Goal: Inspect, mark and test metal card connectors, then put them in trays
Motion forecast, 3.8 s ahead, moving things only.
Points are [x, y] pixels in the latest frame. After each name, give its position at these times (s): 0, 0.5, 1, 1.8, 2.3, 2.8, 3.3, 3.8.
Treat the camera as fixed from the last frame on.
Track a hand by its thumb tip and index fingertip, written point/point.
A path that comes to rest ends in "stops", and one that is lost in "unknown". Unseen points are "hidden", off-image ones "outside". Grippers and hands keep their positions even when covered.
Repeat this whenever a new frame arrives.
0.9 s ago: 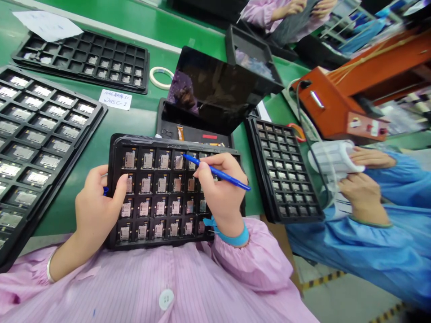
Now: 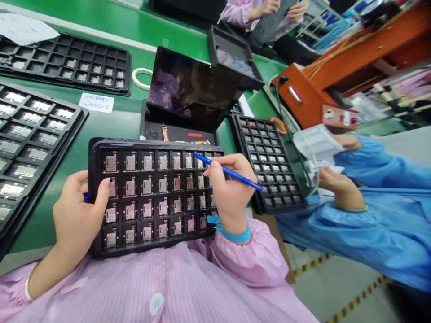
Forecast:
black tray of metal card connectors: [162, 196] [162, 197] [161, 197] [161, 197] [160, 197] [157, 197] [157, 197] [144, 197]
blue marker pen: [228, 171] [224, 170] [240, 169] [251, 172] [244, 170] [273, 176] [248, 177] [261, 184]
small blue pen cap: [86, 196] [85, 198] [84, 198] [83, 198] [82, 198] [82, 196] [74, 192] [50, 195]
left hand: [106, 181]/[93, 175] [105, 181]/[93, 174] [105, 181]/[92, 174] [103, 180]/[89, 172] [104, 180]/[88, 172] [103, 180]/[89, 173] [100, 177]/[79, 169] [80, 178]/[58, 174]
right hand: [214, 163]/[213, 166] [214, 162]/[212, 165] [229, 162]/[228, 166] [239, 163]/[238, 167] [233, 162]/[232, 167] [262, 164]/[257, 157] [231, 175]/[236, 169] [254, 172]/[244, 163]

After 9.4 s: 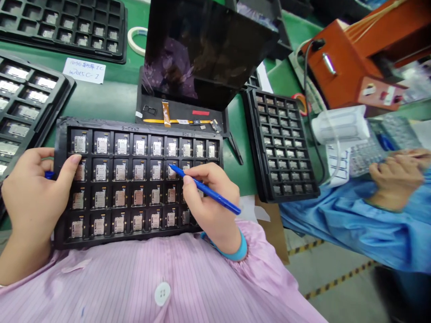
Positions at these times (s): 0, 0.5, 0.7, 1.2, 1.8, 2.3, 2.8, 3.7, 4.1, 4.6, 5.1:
black tray of metal card connectors: hidden [140, 182] [141, 182] [142, 181] [139, 181] [138, 180] [134, 179] [129, 179] [127, 180] [128, 181] [131, 181]
blue marker pen: [205, 189] [197, 188] [183, 187] [173, 188] [146, 182] [127, 184] [115, 187] [108, 207] [96, 225] [109, 235] [119, 220]
small blue pen cap: hidden [51, 175] [52, 174] [54, 173] [57, 173] [59, 173] [55, 172] hidden hidden hidden [57, 171]
right hand: [189, 178]/[188, 180] [179, 175]/[177, 180] [167, 175]/[165, 179] [156, 175]/[154, 178] [134, 174]/[131, 178] [113, 175]/[108, 176] [103, 179]/[95, 175] [95, 197]/[83, 193] [84, 214]/[79, 213] [96, 216]/[89, 219] [109, 206]/[102, 208]

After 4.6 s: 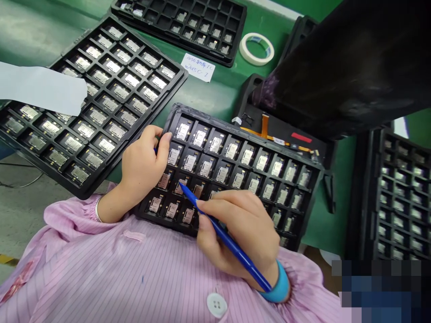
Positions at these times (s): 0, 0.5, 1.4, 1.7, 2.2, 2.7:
blue marker pen: [224, 237] [223, 224] [247, 232] [274, 256] [272, 246] [297, 258]
right hand: [201, 209]/[198, 210] [207, 204]/[203, 204] [229, 212]/[227, 212] [250, 226]/[245, 226] [256, 224]/[250, 224] [275, 233]/[270, 231]

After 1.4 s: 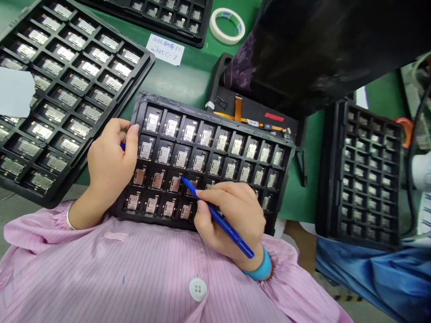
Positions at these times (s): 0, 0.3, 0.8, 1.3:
blue marker pen: [218, 217] [242, 236] [242, 226] [266, 234]
right hand: [202, 199]/[199, 200] [221, 210]/[216, 211] [228, 208]/[222, 208] [247, 213]/[243, 212]

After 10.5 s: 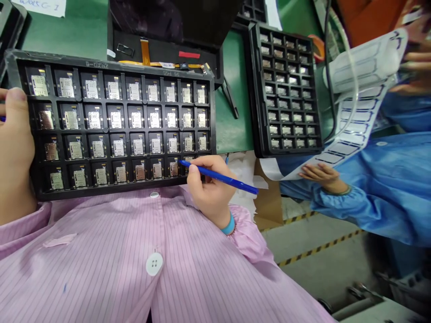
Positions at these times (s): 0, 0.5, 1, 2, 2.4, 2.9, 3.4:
blue marker pen: [218, 176] [195, 176] [179, 176] [158, 178] [136, 177] [133, 180] [108, 177]
right hand: [193, 166]/[190, 168] [172, 167]/[169, 171] [155, 168]/[152, 171] [133, 170]/[130, 173] [112, 171]/[107, 174] [108, 171]/[101, 175] [88, 173]/[81, 176]

